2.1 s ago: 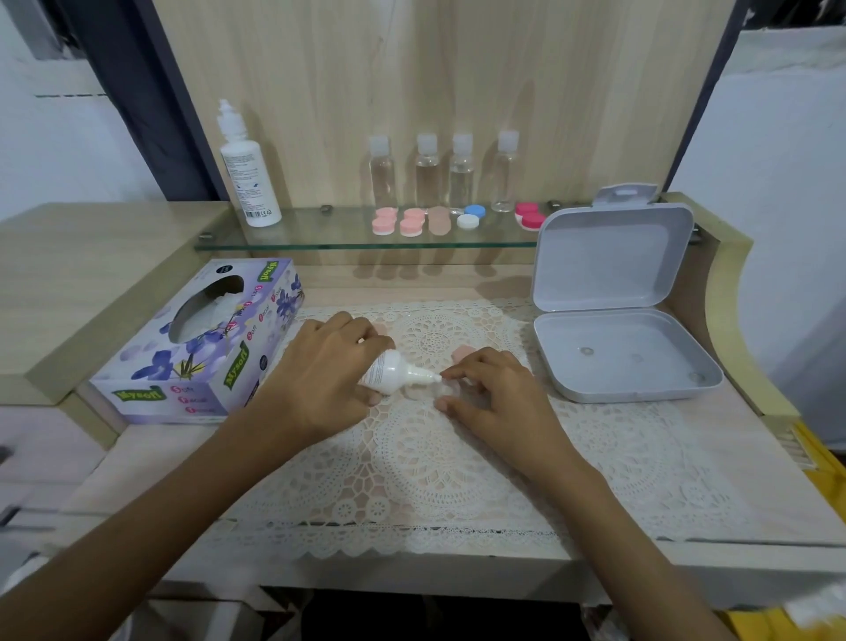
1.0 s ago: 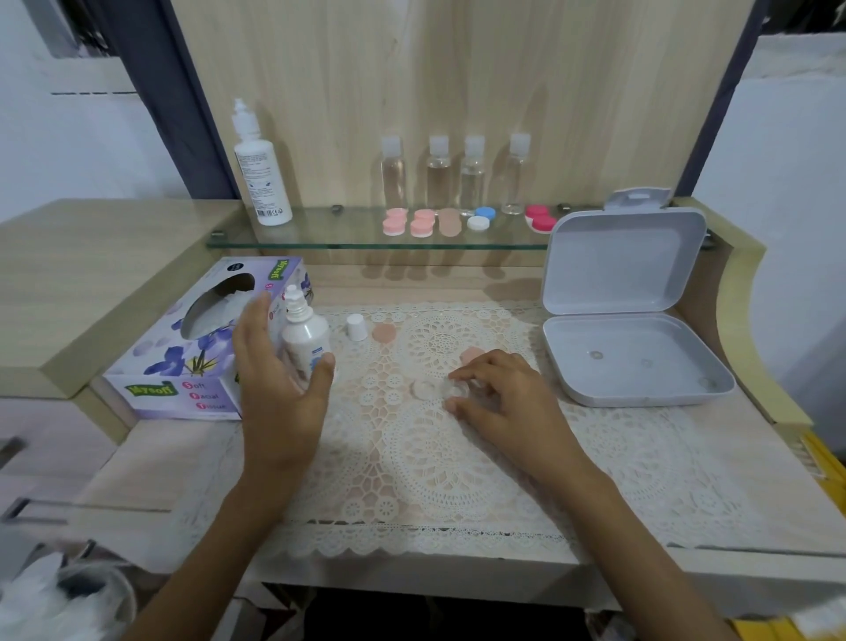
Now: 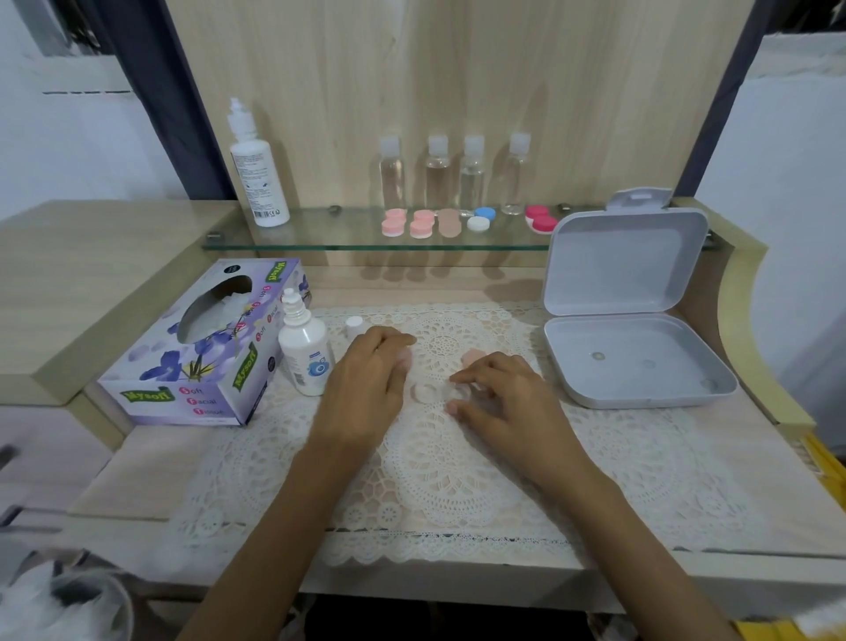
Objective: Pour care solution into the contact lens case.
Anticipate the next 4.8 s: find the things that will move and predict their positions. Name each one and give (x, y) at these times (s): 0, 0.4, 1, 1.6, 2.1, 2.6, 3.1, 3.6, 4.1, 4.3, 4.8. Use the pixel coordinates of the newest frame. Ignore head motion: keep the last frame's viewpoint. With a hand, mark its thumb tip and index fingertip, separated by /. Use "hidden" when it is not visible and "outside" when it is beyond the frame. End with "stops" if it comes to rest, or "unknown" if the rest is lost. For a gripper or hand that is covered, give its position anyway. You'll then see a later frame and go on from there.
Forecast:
peach lens case cap: (414, 372) (426, 389) stops
left hand: (405, 353)/(412, 333) (435, 390)/(446, 360) (442, 400)/(446, 362) (445, 405)/(448, 358) (446, 400)/(441, 368) (439, 400)/(444, 373) (450, 403)/(444, 363) (449, 400)/(443, 362) (440, 396)/(446, 375) (448, 401)/(436, 376) (428, 397)/(448, 375)

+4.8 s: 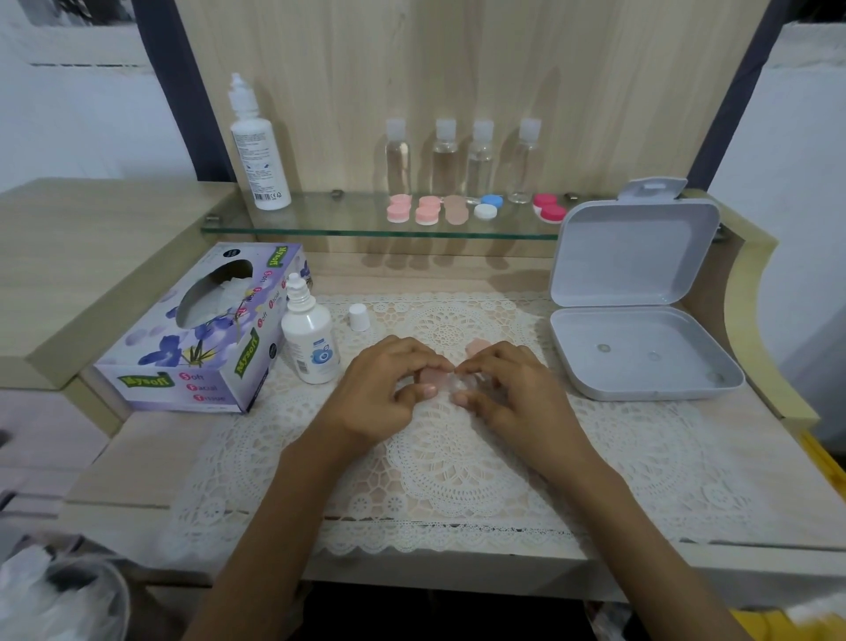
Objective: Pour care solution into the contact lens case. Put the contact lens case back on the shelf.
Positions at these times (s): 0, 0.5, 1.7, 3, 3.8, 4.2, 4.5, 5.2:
clear contact lens case: (449, 382) (450, 383) (452, 378) (451, 381) (449, 380) (448, 377) (460, 363) (520, 199)
peach lens case cap: (434, 377) (434, 379) (435, 377) (436, 378) (433, 378) (433, 371) (446, 356) (518, 194)
peach lens case cap: (477, 346) (477, 346) (478, 367) (466, 377) (464, 378) (465, 381) (475, 369) hidden
left hand: (433, 387)/(454, 365) (430, 388)/(455, 364) (444, 388)/(452, 365) (440, 391)/(452, 364) (436, 390)/(453, 362) (433, 382)/(448, 352) (445, 374)/(431, 325) (443, 372)/(431, 326)
right hand: (451, 391)/(454, 364) (452, 391)/(454, 364) (476, 374)/(463, 358) (454, 392)/(472, 371) (455, 387)/(461, 364) (457, 387)/(452, 367) (465, 374)/(461, 362) (549, 201)/(547, 205)

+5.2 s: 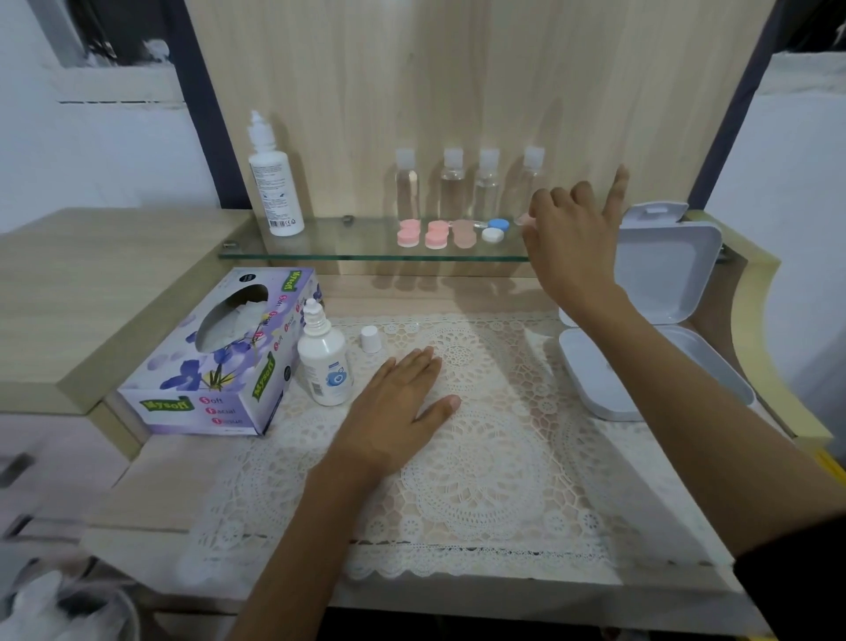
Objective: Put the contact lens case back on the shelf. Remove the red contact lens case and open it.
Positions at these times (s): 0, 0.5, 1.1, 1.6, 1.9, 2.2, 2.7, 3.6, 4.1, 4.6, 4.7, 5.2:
white base of red lens case: hidden hidden hidden (512, 230) (470, 349) (465, 388) (464, 391) (459, 397) stops
red lens case cap: hidden hidden hidden (499, 215) (455, 339) (449, 378) (447, 383) (442, 390) (442, 390) (442, 388) (442, 389) (430, 370)
red lens case cap: hidden hidden hidden (526, 227) (486, 347) (481, 383) (480, 384) (475, 389) stops
left hand: (455, 393)/(442, 347) (455, 393)/(442, 345) (454, 394)/(441, 348) (455, 393)/(442, 347) (452, 390)/(437, 340) (454, 395)/(445, 345) (457, 393)/(454, 358) (451, 399)/(454, 374) (451, 398)/(449, 377) (455, 397)/(452, 375) (456, 398)/(451, 376) (444, 377)/(438, 359)
right hand: (554, 225)/(553, 229) (538, 225)/(546, 236) (559, 222)/(555, 219) (527, 223)/(511, 217) (486, 353)/(469, 339) (479, 391)/(463, 375) (468, 393)/(459, 370) (468, 398)/(453, 376) stops

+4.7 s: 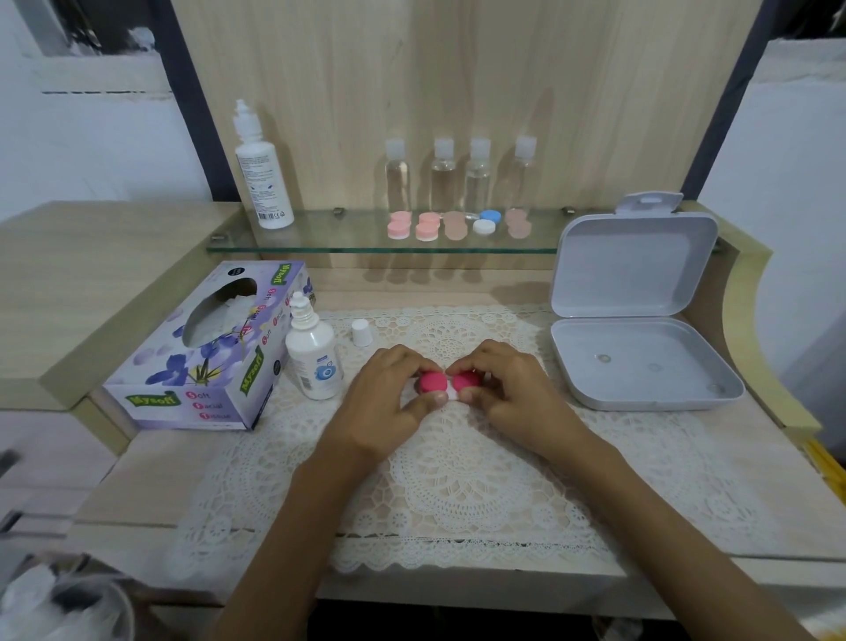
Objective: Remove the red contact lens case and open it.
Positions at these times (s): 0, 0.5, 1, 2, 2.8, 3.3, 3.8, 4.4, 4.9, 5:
red lens case cap: (432, 382) (420, 363) (412, 369) hidden hidden hidden hidden hidden hidden hidden
left hand: (446, 391)/(441, 369) (434, 370)/(429, 352) (428, 368)/(430, 341) (443, 378)/(445, 362) stops
right hand: (454, 390)/(442, 369) (459, 391)/(444, 370) (458, 391)/(442, 370) (444, 392)/(454, 375) (461, 395)/(442, 362) (458, 390)/(445, 349) stops

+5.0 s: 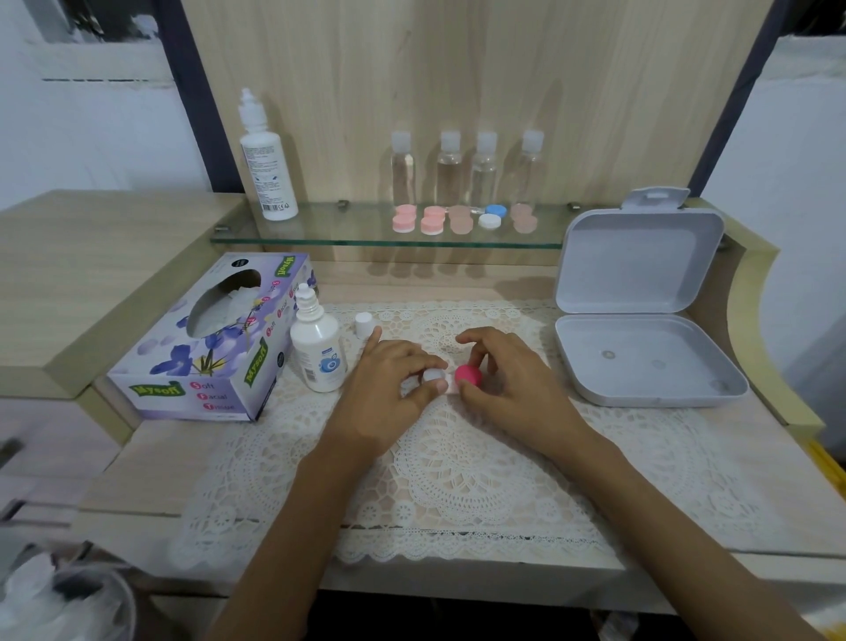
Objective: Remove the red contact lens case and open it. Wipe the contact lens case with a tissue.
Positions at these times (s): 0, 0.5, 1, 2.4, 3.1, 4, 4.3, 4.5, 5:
white base of red lens case: (449, 381) (449, 380) (451, 379) (487, 339) (590, 338) (541, 330) (460, 387) stops
red lens case cap: (467, 375) (466, 375) (485, 354) stops
left hand: (448, 373)/(450, 354) (447, 372)/(448, 353) (445, 372)/(447, 352) (438, 369)/(422, 323) (438, 370)/(425, 325) (439, 369)/(427, 325) (421, 365)/(440, 338) (445, 371)/(455, 364) (456, 391)/(456, 376)
right hand: (451, 379)/(453, 338) (451, 379)/(453, 337) (480, 355)/(474, 336) (483, 350)/(495, 335) (594, 361)/(596, 334) (543, 341)/(553, 319) (468, 390)/(469, 367) stops

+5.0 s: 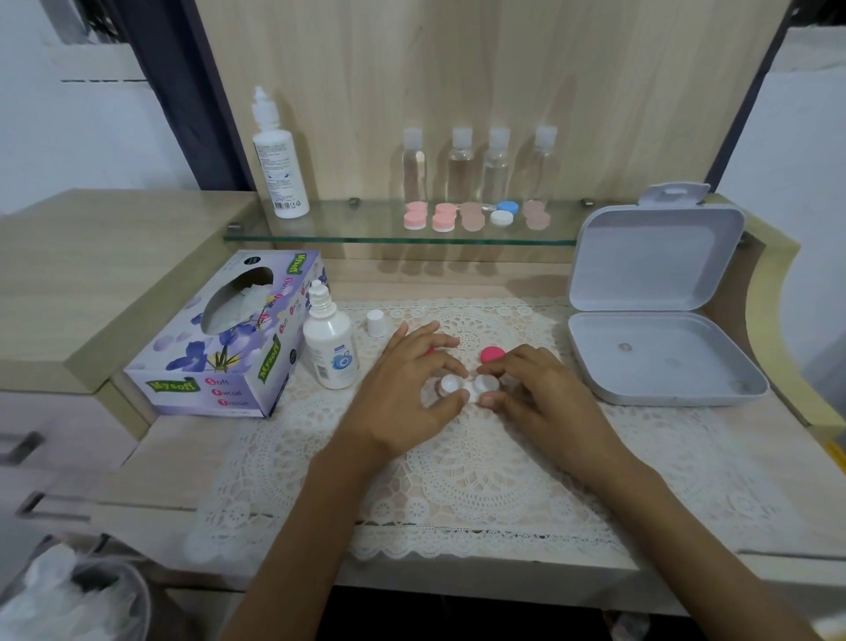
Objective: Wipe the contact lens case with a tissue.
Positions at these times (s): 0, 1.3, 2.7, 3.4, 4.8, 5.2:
white tissue: (242, 305) (257, 276) (255, 256) (185, 226) (443, 390) (438, 391)
left hand: (468, 389)/(468, 373) (240, 298)/(251, 290) (233, 248)/(217, 251) (122, 211)/(123, 206) (473, 391)/(454, 389) (469, 400)/(451, 385)

